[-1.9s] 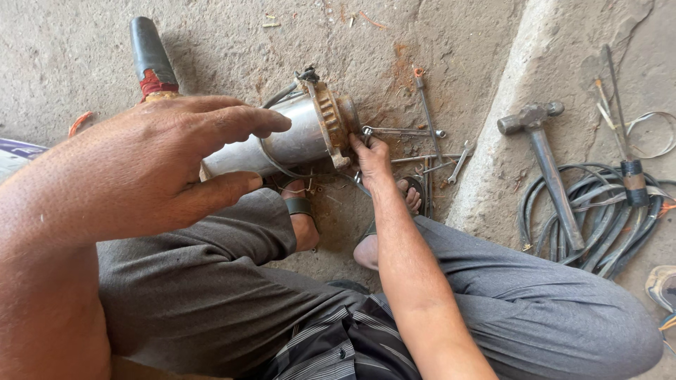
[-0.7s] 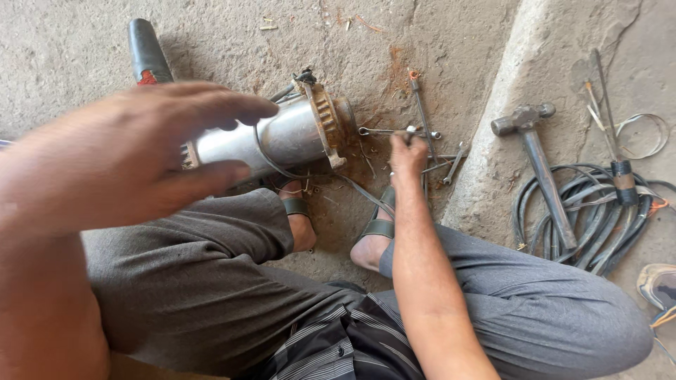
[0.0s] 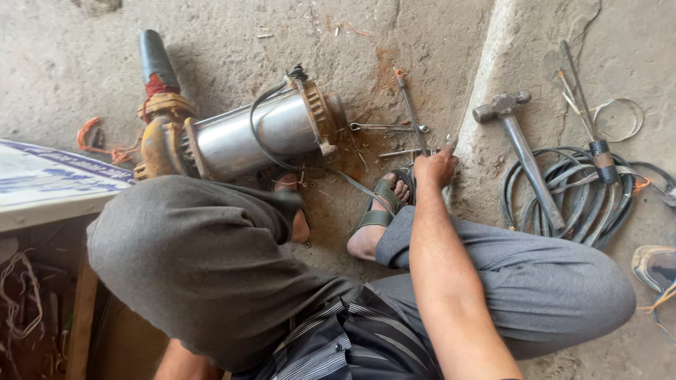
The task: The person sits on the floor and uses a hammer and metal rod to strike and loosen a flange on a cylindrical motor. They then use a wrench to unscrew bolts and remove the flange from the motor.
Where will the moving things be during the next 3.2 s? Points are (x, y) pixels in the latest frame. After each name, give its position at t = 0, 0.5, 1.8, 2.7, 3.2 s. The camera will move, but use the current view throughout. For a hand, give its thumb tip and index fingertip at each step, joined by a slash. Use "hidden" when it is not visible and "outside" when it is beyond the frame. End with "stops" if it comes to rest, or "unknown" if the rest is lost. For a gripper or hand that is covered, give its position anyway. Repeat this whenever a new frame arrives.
ball-peen hammer with steel handle: (524, 153) (524, 153) (367, 121) (378, 117) (364, 131)
small steel wrench: (446, 150) hidden (431, 161) stops
left hand: (223, 242)/(229, 231) (253, 245)/(254, 227) (220, 157)/(197, 147) (218, 158)/(195, 144) (215, 153)/(193, 142)
right hand: (427, 157)/(446, 147) (453, 141)/(468, 134) (375, 145)/(380, 158) (378, 143)/(381, 152) (369, 140)/(378, 152)

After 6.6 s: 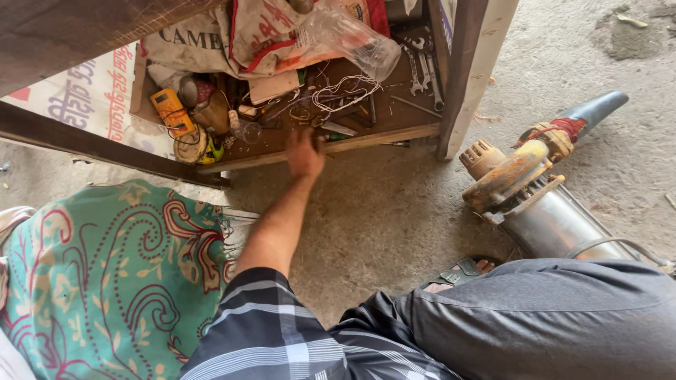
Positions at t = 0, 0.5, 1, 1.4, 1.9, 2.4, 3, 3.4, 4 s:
ball-peen hammer with steel handle: hidden outside (593, 374) (590, 377) (583, 368) (590, 362) (582, 359) (580, 358) (583, 364)
short flat metal rod: hidden hidden hidden hidden hidden (469, 105) (666, 291) (665, 293) (664, 297)
left hand: (325, 136)/(310, 124) (281, 140)/(272, 130) (275, 137)/(274, 119) (282, 138)/(275, 130) (288, 132)/(282, 128) (433, 115)/(437, 111) (672, 307)/(674, 299) (668, 310)/(664, 299) (674, 325)/(667, 306)
right hand: (576, 339)/(601, 368) outside outside outside (562, 376)/outside (569, 367)/outside (557, 354)/(587, 370) (554, 354)/(575, 369) (561, 362)/(582, 379)

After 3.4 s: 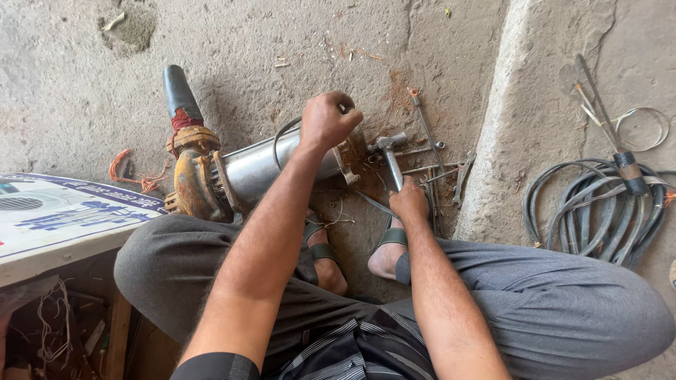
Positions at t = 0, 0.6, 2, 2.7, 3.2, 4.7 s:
ball-peen hammer with steel handle: (396, 171) (400, 172) (435, 115) (474, 88) (459, 87) (545, 139)
left hand: (354, 113)/(351, 108) (365, 116)/(355, 109) (365, 120)/(353, 115) (364, 123)/(352, 116) (365, 122)/(353, 117) (355, 104)/(348, 110)
right hand: (388, 190)/(405, 176) (395, 188)/(412, 176) (436, 145)/(454, 135) (443, 96)/(467, 88) (431, 107)/(449, 100) (521, 141)/(530, 145)

